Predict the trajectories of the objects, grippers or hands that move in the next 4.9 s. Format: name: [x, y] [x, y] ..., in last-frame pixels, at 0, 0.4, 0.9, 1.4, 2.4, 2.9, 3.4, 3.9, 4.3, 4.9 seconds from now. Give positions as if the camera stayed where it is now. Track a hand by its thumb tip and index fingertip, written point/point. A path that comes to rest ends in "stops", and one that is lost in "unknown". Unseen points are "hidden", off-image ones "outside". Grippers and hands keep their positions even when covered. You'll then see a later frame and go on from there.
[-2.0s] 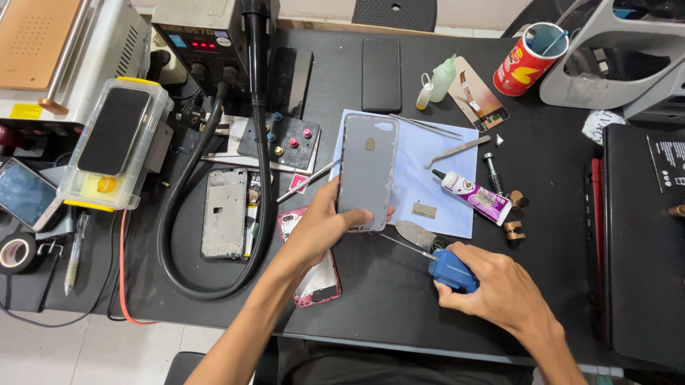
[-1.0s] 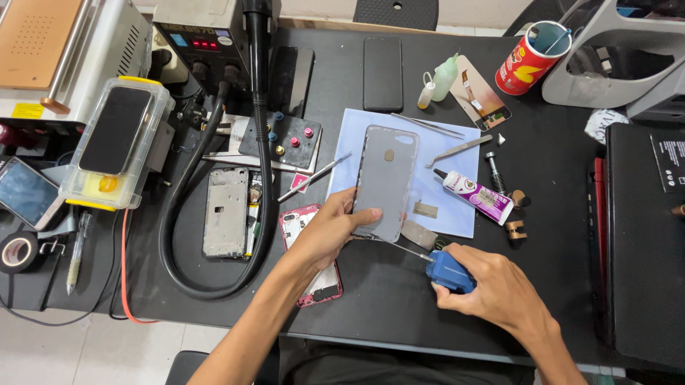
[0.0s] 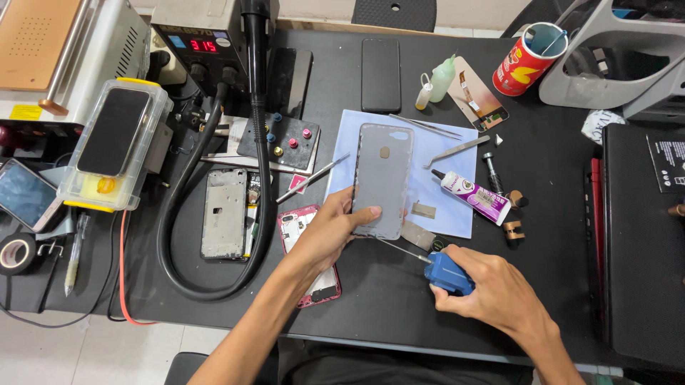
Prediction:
gray phone back cover: [383, 181] [384, 182] [385, 180] [414, 219] [427, 254] [435, 254] [445, 258] [472, 237] [462, 235] [406, 200]
blue rotary tool with thin metal rod: [448, 274] [446, 275] [445, 278] [465, 277] [452, 274] [455, 274] [466, 282] [494, 261] [485, 259] [460, 254]
left hand: [380, 211]/[386, 193] [383, 212]/[389, 194] [385, 211]/[392, 192] [406, 244]/[414, 215] [392, 208]/[392, 210] [386, 202]/[388, 204] [352, 172]/[364, 183] [377, 224]/[363, 229] [356, 227]/[360, 226] [395, 209]/[408, 194]
right hand: [437, 291]/[444, 260] [431, 293]/[443, 260] [432, 296]/[437, 260] [457, 280]/[437, 253] [428, 297]/[432, 264] [431, 297]/[440, 268] [444, 304]/[451, 267] [467, 275]/[477, 253] [458, 273]/[471, 259] [435, 273]/[440, 236]

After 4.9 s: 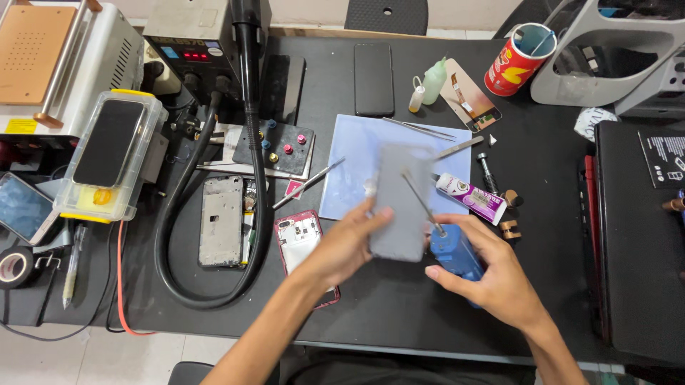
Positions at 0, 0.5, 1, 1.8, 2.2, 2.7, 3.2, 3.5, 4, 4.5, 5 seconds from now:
gray phone back cover: [401, 202] [373, 180] [373, 183] [360, 170] [363, 173] [359, 172] [356, 171] [357, 172] [360, 174] [364, 177] [366, 177]
blue rotary tool with thin metal rod: [456, 255] [443, 271] [441, 276] [447, 274] [450, 270] [451, 269] [454, 266] [451, 267] [449, 270] [437, 279] [435, 281]
left hand: [390, 212]/[403, 196] [370, 207]/[373, 168] [370, 206]/[373, 170] [363, 196]/[370, 164] [364, 197]/[366, 161] [362, 196]/[365, 163] [360, 193]/[364, 164] [362, 194]/[365, 163] [364, 196]/[368, 164] [368, 198]/[372, 168] [370, 198]/[372, 167]
right hand: [431, 274]/[436, 237] [428, 288]/[434, 251] [429, 291]/[433, 254] [432, 288]/[439, 252] [436, 285]/[443, 248] [436, 282]/[445, 247] [438, 280]/[449, 248] [436, 280]/[447, 248] [434, 286]/[440, 250] [423, 294]/[431, 259] [423, 294]/[429, 260]

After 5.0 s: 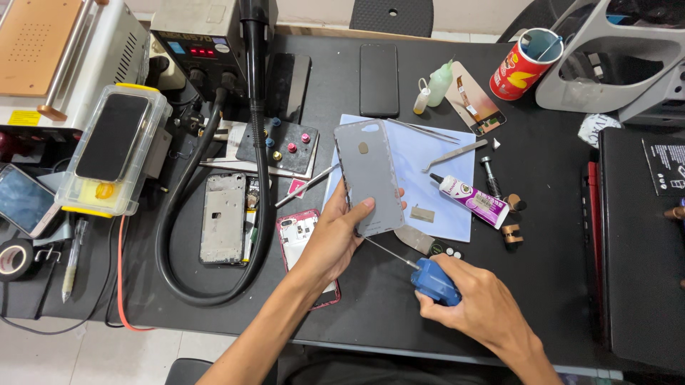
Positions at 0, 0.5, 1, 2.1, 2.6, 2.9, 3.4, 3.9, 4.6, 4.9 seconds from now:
gray phone back cover: [369, 178] [366, 176] [355, 166] [340, 175] [350, 181] [356, 185] [362, 186] [356, 183] [379, 187] [377, 189]
blue rotary tool with thin metal rod: [436, 283] [433, 285] [442, 276] [439, 279] [434, 282] [441, 276] [432, 282] [429, 286] [451, 269] [445, 273]
left hand: [373, 199]/[375, 167] [371, 197]/[372, 165] [369, 195]/[362, 161] [364, 192]/[362, 174] [370, 199]/[374, 189] [359, 192]/[373, 181] [363, 187]/[386, 179] [356, 186]/[377, 174] [371, 196]/[376, 196] [368, 198]/[374, 195]
right hand: [424, 296]/[430, 262] [420, 299]/[427, 268] [423, 289]/[434, 255] [424, 290]/[435, 259] [420, 291]/[432, 266] [425, 287]/[437, 259] [417, 295]/[428, 270] [412, 299]/[424, 269] [432, 279]/[448, 248] [431, 286]/[444, 260]

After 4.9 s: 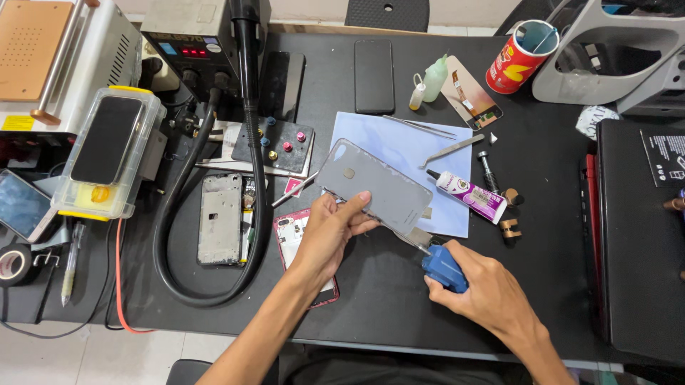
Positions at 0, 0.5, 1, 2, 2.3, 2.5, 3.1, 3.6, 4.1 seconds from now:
gray phone back cover: [374, 186] [375, 185] [382, 191] [386, 197] [388, 195] [388, 192] [394, 198] [399, 199] [402, 204]
blue rotary tool with thin metal rod: [444, 268] [443, 271] [441, 272] [434, 274] [435, 274] [432, 279] [449, 266] [452, 266] [444, 272]
right hand: [430, 282]/[443, 255] [428, 284]/[440, 255] [425, 285]/[438, 258] [418, 286]/[431, 259] [419, 287]/[429, 256] [418, 291]/[432, 266] [428, 277]/[443, 246] [435, 280]/[448, 255] [429, 288]/[444, 267]

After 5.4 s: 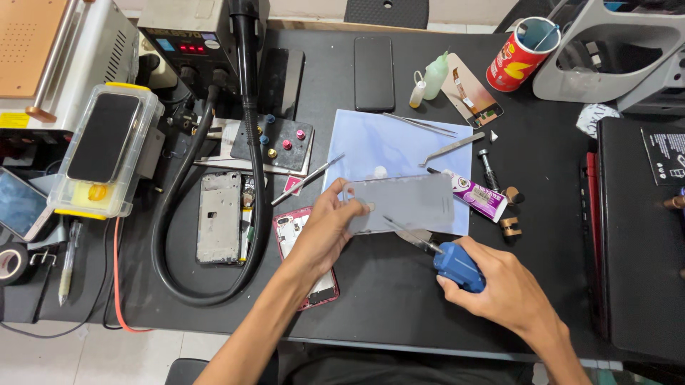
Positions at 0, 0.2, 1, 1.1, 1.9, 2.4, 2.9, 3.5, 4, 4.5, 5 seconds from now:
gray phone back cover: [398, 204] [409, 212] [414, 215] [415, 216] [418, 219] [417, 214] [420, 219] [409, 198] [411, 211] [445, 276] [510, 291]
blue rotary tool with thin metal rod: [459, 267] [456, 271] [446, 275] [444, 276] [444, 277] [439, 287] [445, 278] [449, 283] [519, 258] [578, 252] [588, 256]
left hand: [366, 207]/[365, 185] [375, 209]/[375, 187] [382, 211]/[381, 196] [384, 211]/[384, 195] [387, 216]/[388, 194] [385, 212]/[385, 193] [389, 216]/[389, 196] [372, 199]/[368, 186] [360, 204]/[364, 187] [436, 244]/[442, 229] [516, 251]/[521, 219]
right hand: [438, 282]/[451, 253] [438, 287]/[446, 254] [433, 294]/[440, 260] [431, 295]/[440, 263] [431, 297]/[439, 256] [425, 305]/[433, 271] [432, 296]/[439, 257] [432, 300]/[440, 264] [489, 270]/[505, 235] [545, 261]/[571, 244] [555, 265]/[581, 250]

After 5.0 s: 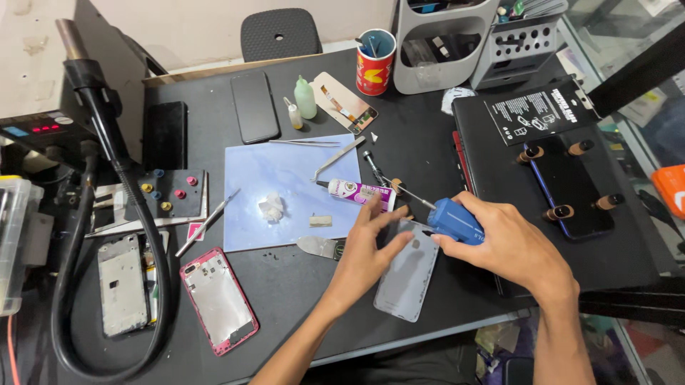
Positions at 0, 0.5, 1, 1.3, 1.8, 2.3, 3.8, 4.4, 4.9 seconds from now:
blue rotary tool with thin metal rod: [457, 222] [404, 244] [376, 266] [376, 268] [388, 284] [412, 273] [428, 184] stops
left hand: [409, 234]/[403, 205] [348, 205]/[350, 205] [298, 213]/[302, 213] [294, 205]/[301, 205] [305, 199]/[314, 202] [314, 211]/[317, 199] [371, 137]/[363, 133] [362, 136]/[368, 134] [357, 137]/[355, 134]
right hand: [431, 239]/[454, 219] [384, 260]/[400, 240] [354, 288]/[375, 262] [352, 288]/[382, 261] [370, 300]/[407, 264] [389, 285]/[422, 247] [410, 188]/[438, 170] [407, 192]/[433, 170] [409, 193]/[433, 165]

